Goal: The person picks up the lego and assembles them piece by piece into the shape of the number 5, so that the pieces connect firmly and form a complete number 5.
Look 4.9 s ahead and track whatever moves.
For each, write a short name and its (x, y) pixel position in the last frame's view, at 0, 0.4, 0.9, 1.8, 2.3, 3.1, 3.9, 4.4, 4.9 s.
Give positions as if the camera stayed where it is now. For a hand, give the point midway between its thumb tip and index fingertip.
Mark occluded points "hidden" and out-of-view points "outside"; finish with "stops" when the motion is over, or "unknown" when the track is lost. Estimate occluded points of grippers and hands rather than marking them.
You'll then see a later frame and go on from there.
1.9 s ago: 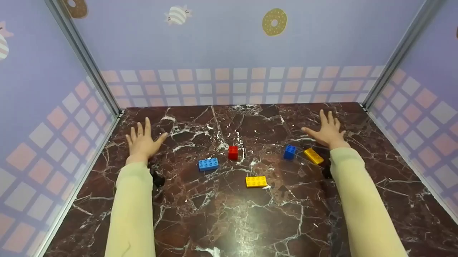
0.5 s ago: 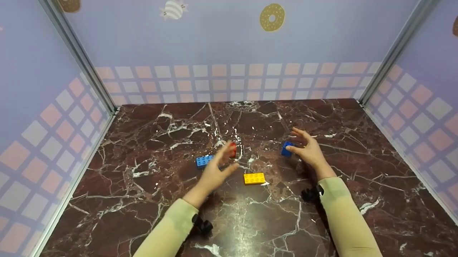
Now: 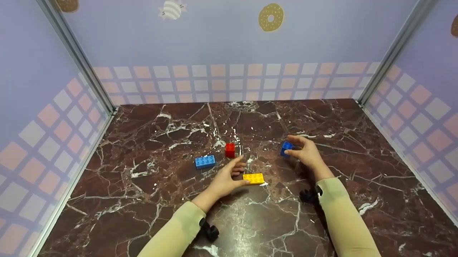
dark blue square lego brick: (286, 148) (286, 148) (285, 149) (262, 164) (258, 171) stops
left hand: (244, 165) (247, 174) stops
right hand: (284, 141) (283, 144) (282, 145) (260, 161) (256, 170) stops

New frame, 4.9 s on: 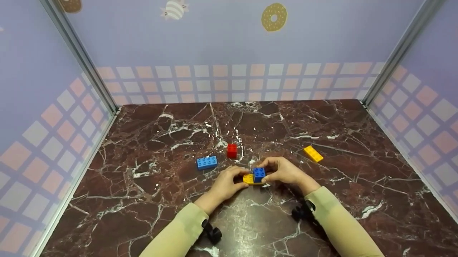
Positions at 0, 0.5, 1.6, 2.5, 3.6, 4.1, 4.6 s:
light blue rectangular lego brick: (207, 163) (207, 163) (207, 163) (207, 163) (211, 160) (221, 157) (234, 162)
left hand: (247, 175) (246, 174) (219, 150) (203, 153) (207, 156) (217, 155) (231, 159)

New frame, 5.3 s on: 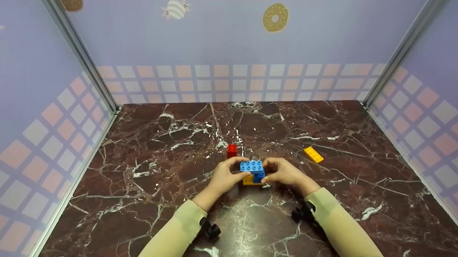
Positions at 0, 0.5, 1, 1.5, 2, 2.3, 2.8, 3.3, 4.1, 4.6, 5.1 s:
left hand: (247, 164) (250, 166) (251, 167) (250, 167) (251, 166) (250, 167) (250, 167) (250, 167) (246, 163) (232, 151) (224, 144)

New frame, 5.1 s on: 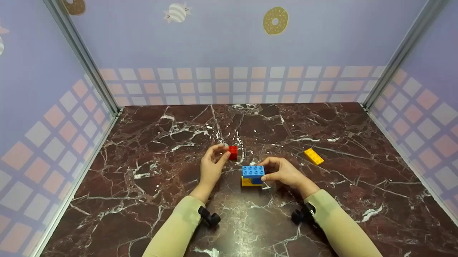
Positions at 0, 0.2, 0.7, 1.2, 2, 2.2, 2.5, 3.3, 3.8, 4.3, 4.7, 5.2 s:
red square lego brick: (233, 153) (233, 153) (233, 153) (233, 153) (234, 155) (234, 155) (234, 153) (237, 153) (241, 156) (246, 160) (248, 164) (249, 165)
left hand: (225, 146) (224, 145) (228, 145) (230, 148) (230, 151) (231, 151) (230, 150) (233, 149) (237, 152) (242, 156) (244, 159) (245, 161)

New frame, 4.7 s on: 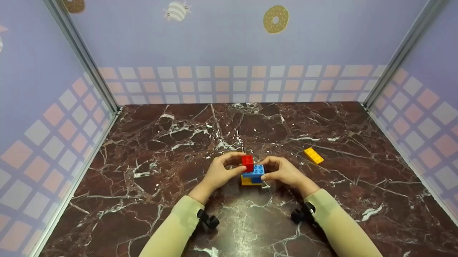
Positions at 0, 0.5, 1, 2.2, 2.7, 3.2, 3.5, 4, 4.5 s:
flat yellow lego plate: (250, 182) (250, 182) (250, 182) (269, 188) (267, 187) (259, 184) (260, 184) (250, 182) (249, 181)
dark blue square lego brick: (256, 180) (256, 180) (256, 180) (271, 172) (269, 170) (267, 172) (267, 174) (259, 176) (256, 178)

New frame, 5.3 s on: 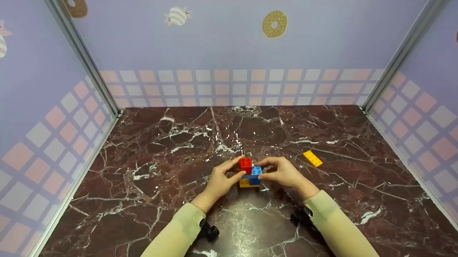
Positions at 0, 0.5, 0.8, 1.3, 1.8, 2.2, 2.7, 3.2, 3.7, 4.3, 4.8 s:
right hand: (254, 168) (255, 170) (254, 169) (253, 168) (254, 168) (254, 168) (263, 161) (280, 149) (294, 144) (308, 147) (310, 155)

